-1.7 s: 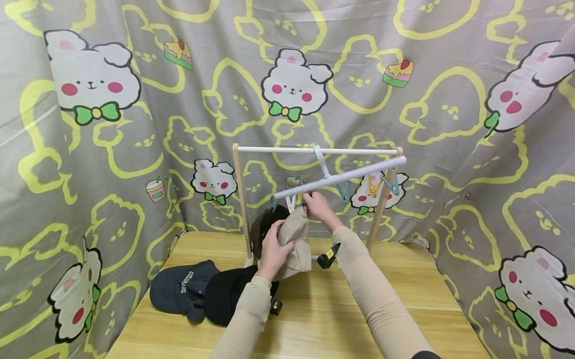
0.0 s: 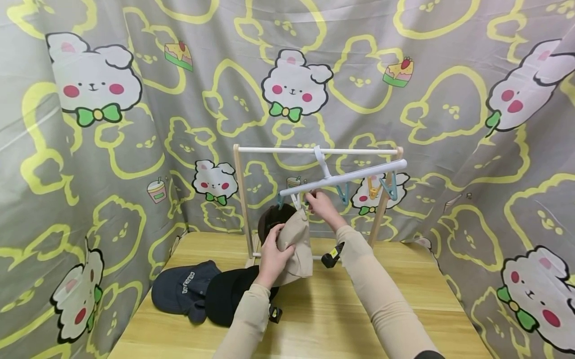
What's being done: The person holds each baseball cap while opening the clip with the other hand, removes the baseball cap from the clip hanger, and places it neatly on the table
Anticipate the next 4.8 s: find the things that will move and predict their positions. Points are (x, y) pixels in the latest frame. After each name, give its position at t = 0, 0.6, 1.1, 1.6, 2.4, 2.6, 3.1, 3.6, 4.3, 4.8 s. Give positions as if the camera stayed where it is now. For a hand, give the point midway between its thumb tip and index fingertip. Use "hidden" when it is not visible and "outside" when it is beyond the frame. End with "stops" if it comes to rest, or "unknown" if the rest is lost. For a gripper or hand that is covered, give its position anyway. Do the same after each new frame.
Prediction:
beige baseball cap: (296, 246) (297, 251) (295, 255) (294, 260) (294, 268) (294, 270) (294, 274) (293, 279) (292, 285) (292, 288)
left hand: (289, 236) (290, 239) (290, 242) (290, 248) (291, 257) (291, 259) (292, 263) (294, 267) (297, 271) (299, 274)

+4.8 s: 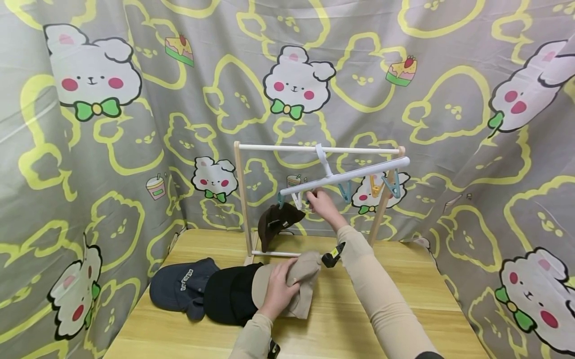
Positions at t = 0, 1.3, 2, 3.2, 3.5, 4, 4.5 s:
beige baseball cap: (292, 286) (293, 292) (294, 294) (295, 296) stops
left hand: (299, 273) (302, 281) (304, 283) (306, 287) stops

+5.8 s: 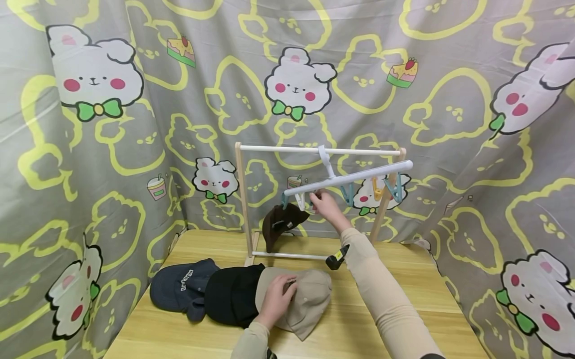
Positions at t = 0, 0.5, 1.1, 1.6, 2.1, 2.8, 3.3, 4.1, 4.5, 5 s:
left hand: (297, 283) (292, 275) (285, 260) (279, 251) (274, 241) (271, 223) (268, 212) (268, 201) (272, 195) (276, 191)
right hand: (311, 197) (312, 198) (312, 200) (312, 206) (309, 213) (305, 223) (304, 228) (297, 235) (291, 237) (287, 240)

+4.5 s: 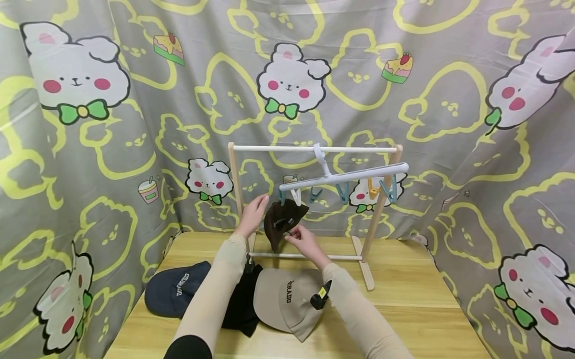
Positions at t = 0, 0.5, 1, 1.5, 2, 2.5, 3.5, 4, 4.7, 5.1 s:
left hand: (267, 196) (271, 191) (273, 192) (273, 193) (275, 190) (277, 184) (272, 185) (268, 191) stops
right hand: (288, 238) (284, 241) (276, 244) (276, 246) (277, 248) (278, 249) (276, 250) (273, 249) (283, 243) (293, 234)

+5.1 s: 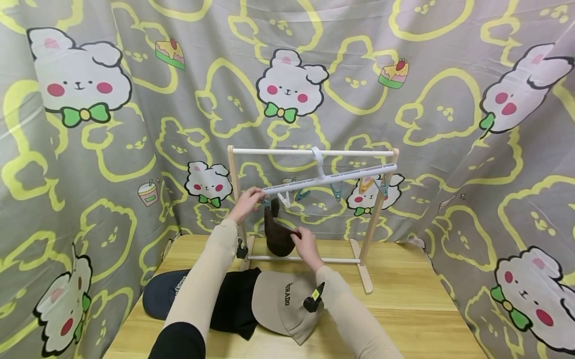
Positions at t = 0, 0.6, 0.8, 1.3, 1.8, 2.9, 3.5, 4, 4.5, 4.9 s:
right hand: (291, 236) (302, 231) (302, 230) (298, 229) (285, 233) (274, 237) (280, 235) stops

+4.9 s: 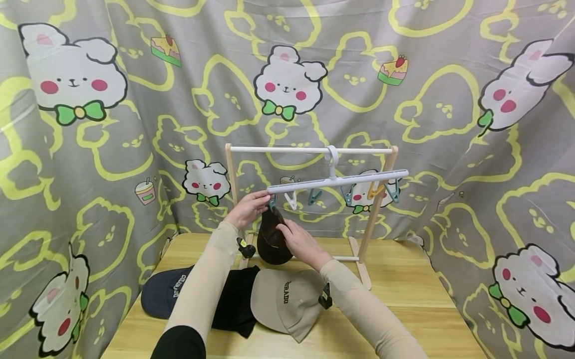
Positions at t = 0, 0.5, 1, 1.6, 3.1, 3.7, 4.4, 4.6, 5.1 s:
right hand: (281, 232) (281, 232) (282, 232) (284, 233) (287, 235) (290, 238) (292, 240) (293, 240) (297, 240)

